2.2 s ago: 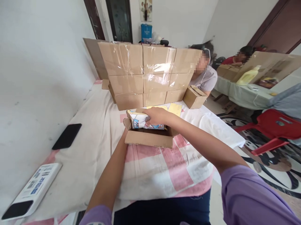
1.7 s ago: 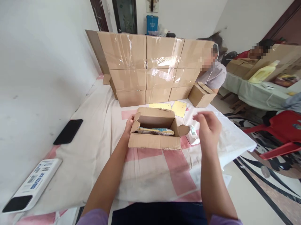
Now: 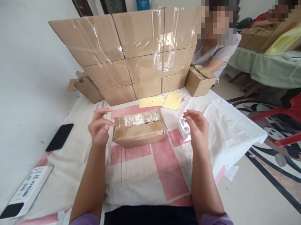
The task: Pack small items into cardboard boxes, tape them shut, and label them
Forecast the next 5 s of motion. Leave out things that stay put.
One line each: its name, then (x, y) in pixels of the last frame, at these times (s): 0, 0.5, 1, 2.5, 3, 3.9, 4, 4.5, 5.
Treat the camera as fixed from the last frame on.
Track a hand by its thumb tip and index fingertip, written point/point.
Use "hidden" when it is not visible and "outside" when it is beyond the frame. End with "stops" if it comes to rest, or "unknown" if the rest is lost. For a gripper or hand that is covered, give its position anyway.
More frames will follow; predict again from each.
white tape dispenser: (184, 129) (188, 135) (186, 132) (181, 129) stops
left hand: (108, 124)/(112, 127) (189, 141)/(191, 124) (187, 140)/(186, 122) (185, 136)/(179, 118) (185, 136)/(180, 119) (186, 134)/(181, 120) stops
right hand: (186, 117)/(185, 112) (194, 125)/(192, 127) (188, 127)/(191, 124) (193, 138)/(198, 136) (184, 131)/(185, 128) stops

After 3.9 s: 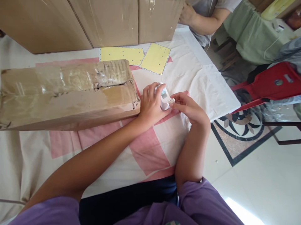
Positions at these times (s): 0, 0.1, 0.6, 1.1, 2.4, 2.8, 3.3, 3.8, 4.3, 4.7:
right hand: (170, 105)/(170, 100) (170, 104)/(171, 101) (170, 105)/(170, 101) (171, 104)/(170, 100) (178, 102)/(176, 105) (175, 104)/(182, 113) (171, 109)/(172, 111) (170, 110)/(172, 113) stops

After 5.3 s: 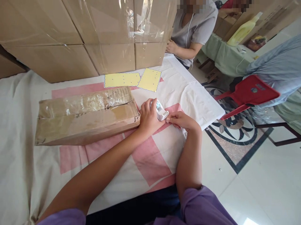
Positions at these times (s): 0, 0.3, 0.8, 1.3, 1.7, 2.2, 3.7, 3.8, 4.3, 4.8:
white tape dispenser: (160, 111) (160, 111) (160, 111) (160, 111) (160, 111) (159, 112) (178, 91) (178, 89) (178, 90) (175, 89)
strip of clear tape: hidden hidden hidden hidden hidden hidden (188, 103) (188, 102) (187, 107) (150, 147)
left hand: (163, 118)/(158, 100) (164, 119)/(157, 99) (163, 118)/(157, 99) (162, 118)/(160, 103) (163, 117)/(160, 103) (163, 117)/(160, 102) (185, 93)/(173, 71) (184, 91)/(173, 69) (183, 97)/(179, 78) (150, 151)/(152, 139)
right hand: (166, 120)/(168, 124) (166, 120)/(168, 124) (166, 120)/(170, 124) (165, 120)/(169, 124) (166, 120)/(168, 124) (167, 121)/(168, 123) (190, 108)/(187, 114) (189, 109)/(187, 114) (189, 110)/(187, 115) (147, 151)/(148, 156)

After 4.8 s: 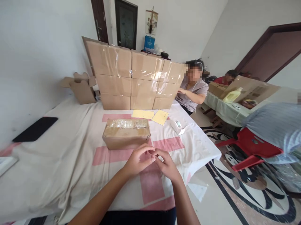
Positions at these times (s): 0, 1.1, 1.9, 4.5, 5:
worn taped cardboard box: (127, 133) (129, 131) (127, 131) hidden (169, 111)
strip of clear tape: (154, 154) (143, 122) (144, 124) hidden hidden
left hand: (154, 157)/(156, 150) (143, 119)/(143, 123) (141, 126)/(145, 120) unknown
right hand: (152, 156)/(152, 161) (145, 118)/(143, 119) (143, 118)/(142, 121) unknown

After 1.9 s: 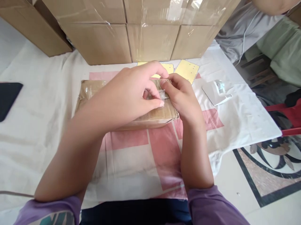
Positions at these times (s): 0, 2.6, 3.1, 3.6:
worn taped cardboard box: (129, 108) hidden (216, 58) (216, 58)
cardboard box with notched flaps: (40, 28) (40, 28) (40, 28) (8, 9)

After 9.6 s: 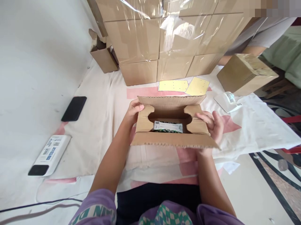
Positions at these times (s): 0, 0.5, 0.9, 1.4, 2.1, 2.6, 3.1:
cardboard box with notched flaps: (170, 124) (172, 121) (173, 126) (174, 132) (173, 130) (175, 131) (170, 128)
left hand: (144, 106)/(146, 102) (146, 107)/(148, 104) (140, 119)/(150, 116) (147, 127)/(157, 121) (176, 138)/(171, 119) (182, 139)/(179, 121) (181, 135)/(179, 121)
right hand: (206, 140)/(215, 113) (198, 126)/(209, 111) (199, 126)/(205, 112) (201, 130)/(205, 113) (198, 132)/(197, 119) (201, 134)/(203, 116) (226, 119)/(218, 114)

